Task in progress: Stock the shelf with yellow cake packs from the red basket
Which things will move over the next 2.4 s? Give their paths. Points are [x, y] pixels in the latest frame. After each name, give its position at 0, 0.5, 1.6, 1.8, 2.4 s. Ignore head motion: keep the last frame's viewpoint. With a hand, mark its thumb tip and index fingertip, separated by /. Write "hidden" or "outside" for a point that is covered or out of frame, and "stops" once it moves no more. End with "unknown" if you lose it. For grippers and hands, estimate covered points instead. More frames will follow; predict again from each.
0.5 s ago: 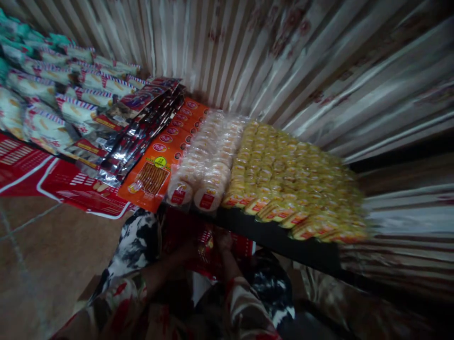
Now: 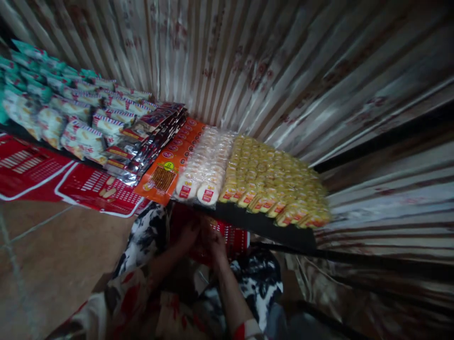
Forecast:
yellow cake pack: [206, 228] [212, 242] [330, 240] [329, 236] [329, 229]
left hand: [198, 228]/[201, 224] [208, 240]/[210, 231] [315, 252]/[322, 249] [313, 253]/[319, 249] [294, 257]/[301, 254]
right hand: [207, 233]/[208, 232] [214, 251]/[218, 241] [313, 243]/[326, 241] [316, 242]/[331, 239] [317, 234]/[320, 232]

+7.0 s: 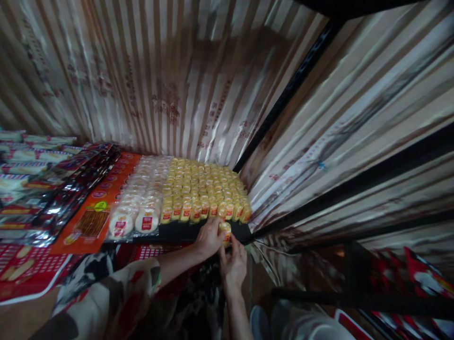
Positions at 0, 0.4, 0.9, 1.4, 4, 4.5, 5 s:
yellow cake pack: [226, 233] [237, 217] [241, 214] [241, 215] stops
left hand: [222, 233]/[223, 227] [236, 218]/[237, 214] [240, 215]/[239, 212] [240, 215]/[242, 214] unknown
right hand: [223, 244]/[230, 236] [235, 232]/[241, 222] stops

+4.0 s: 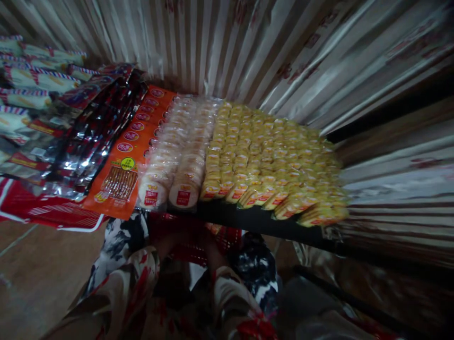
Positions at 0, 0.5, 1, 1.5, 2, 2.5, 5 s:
yellow cake pack: hidden hidden [202, 241] [214, 240] [251, 230] [307, 218] [290, 208]

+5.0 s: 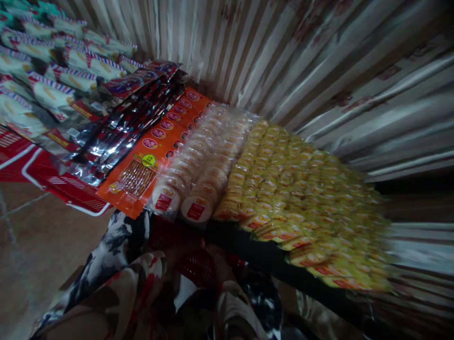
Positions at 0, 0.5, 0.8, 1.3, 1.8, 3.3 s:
yellow cake pack: hidden hidden hidden [197, 250] [207, 261] [299, 249]

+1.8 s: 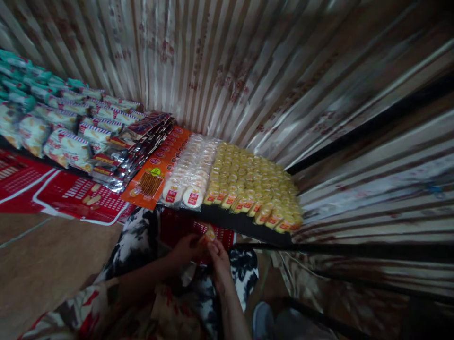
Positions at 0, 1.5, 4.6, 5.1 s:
yellow cake pack: [206, 239] [259, 213] [264, 216] [264, 216]
left hand: [204, 250]/[204, 242] [255, 214]/[259, 209] unknown
right hand: [210, 244]/[210, 239] [249, 228]/[248, 220] [204, 226]/[204, 228] [206, 234]/[203, 233]

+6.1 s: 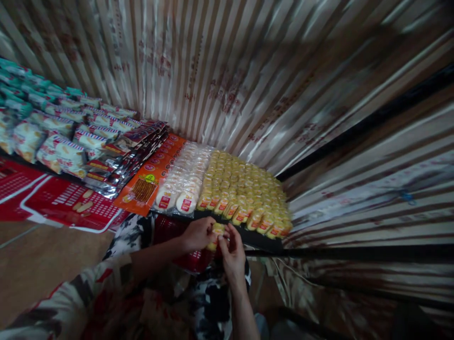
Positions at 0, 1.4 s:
yellow cake pack: [216, 236] [246, 221]
left hand: [212, 235]/[216, 229] [243, 227]/[247, 218]
right hand: [222, 237]/[228, 226] [245, 226]/[251, 225]

